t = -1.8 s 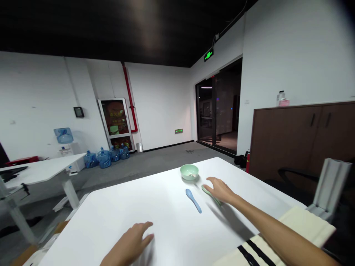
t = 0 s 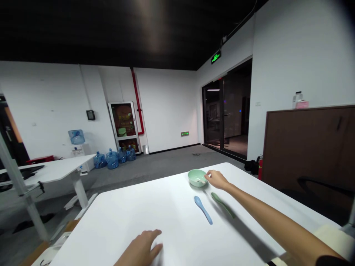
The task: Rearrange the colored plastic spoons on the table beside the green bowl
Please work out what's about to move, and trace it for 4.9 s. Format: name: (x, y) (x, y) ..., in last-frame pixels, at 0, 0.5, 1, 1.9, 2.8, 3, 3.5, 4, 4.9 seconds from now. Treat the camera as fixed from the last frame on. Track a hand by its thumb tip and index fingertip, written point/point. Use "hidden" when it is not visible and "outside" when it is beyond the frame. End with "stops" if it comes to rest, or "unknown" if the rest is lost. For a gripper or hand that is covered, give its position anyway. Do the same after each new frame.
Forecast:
cream plastic spoon: (201, 181) (200, 180) (199, 180) (192, 205) (195, 208) (194, 207) (196, 210) stops
right hand: (205, 175)/(207, 176) (198, 178)/(202, 179) (200, 180)/(202, 179) (200, 211)/(202, 216) (200, 218)/(201, 216) (200, 220)/(201, 217) (200, 213)/(203, 212) (201, 210)/(204, 212) (206, 213)/(207, 210)

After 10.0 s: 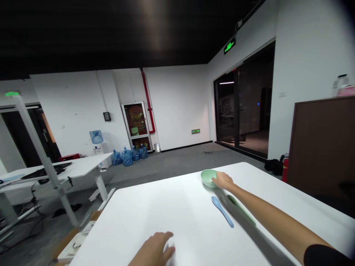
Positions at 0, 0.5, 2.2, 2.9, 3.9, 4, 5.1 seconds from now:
cream plastic spoon: (212, 215) (212, 215) hidden (212, 200) (220, 217) stops
blue plastic spoon: (222, 211) (222, 211) (222, 211) (222, 211) (223, 208) (223, 208) (201, 216)
right hand: (212, 179)/(217, 179) (233, 193)/(234, 185) unknown

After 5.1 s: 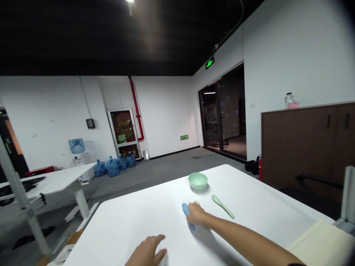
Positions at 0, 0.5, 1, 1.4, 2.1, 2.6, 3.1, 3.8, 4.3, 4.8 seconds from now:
cream plastic spoon: (204, 214) (204, 214) (204, 214) (204, 214) (197, 197) (198, 179) (199, 181) (201, 186) stops
right hand: (193, 220)/(192, 217) (190, 200)/(196, 202) (208, 203)/(207, 192) (207, 202)/(208, 198) (202, 204)/(205, 206) (197, 179)/(201, 179) (198, 183)/(201, 182) (206, 197)/(206, 188) (209, 201)/(209, 192) (208, 195)/(209, 193)

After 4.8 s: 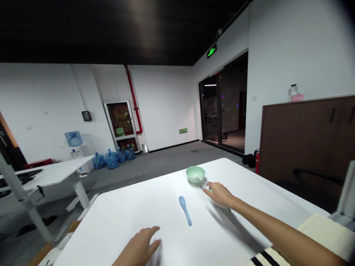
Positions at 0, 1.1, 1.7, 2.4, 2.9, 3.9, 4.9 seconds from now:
cream plastic spoon: (199, 180) hidden (207, 177) (225, 194) (226, 194) stops
right hand: (205, 189)/(206, 187) (195, 178)/(198, 175) (211, 180)/(216, 186) (227, 198)/(227, 195) (226, 197)/(227, 195) (223, 201)/(218, 193) (220, 200)/(218, 195)

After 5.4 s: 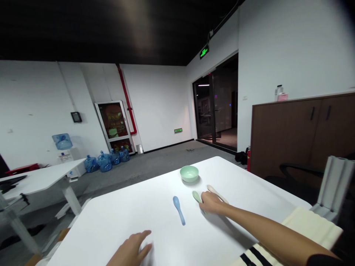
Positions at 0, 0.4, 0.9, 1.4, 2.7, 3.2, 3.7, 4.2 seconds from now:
cream plastic spoon: (217, 194) (217, 194) (217, 194) (217, 194) (217, 194) (217, 194) (214, 197) (187, 175)
right hand: (202, 205)/(205, 205) (202, 206)/(206, 207) (206, 188)/(212, 194) (208, 187)/(214, 193) (207, 200)/(204, 185) (218, 195)/(220, 190) (221, 197)/(222, 197) (199, 173)/(201, 177)

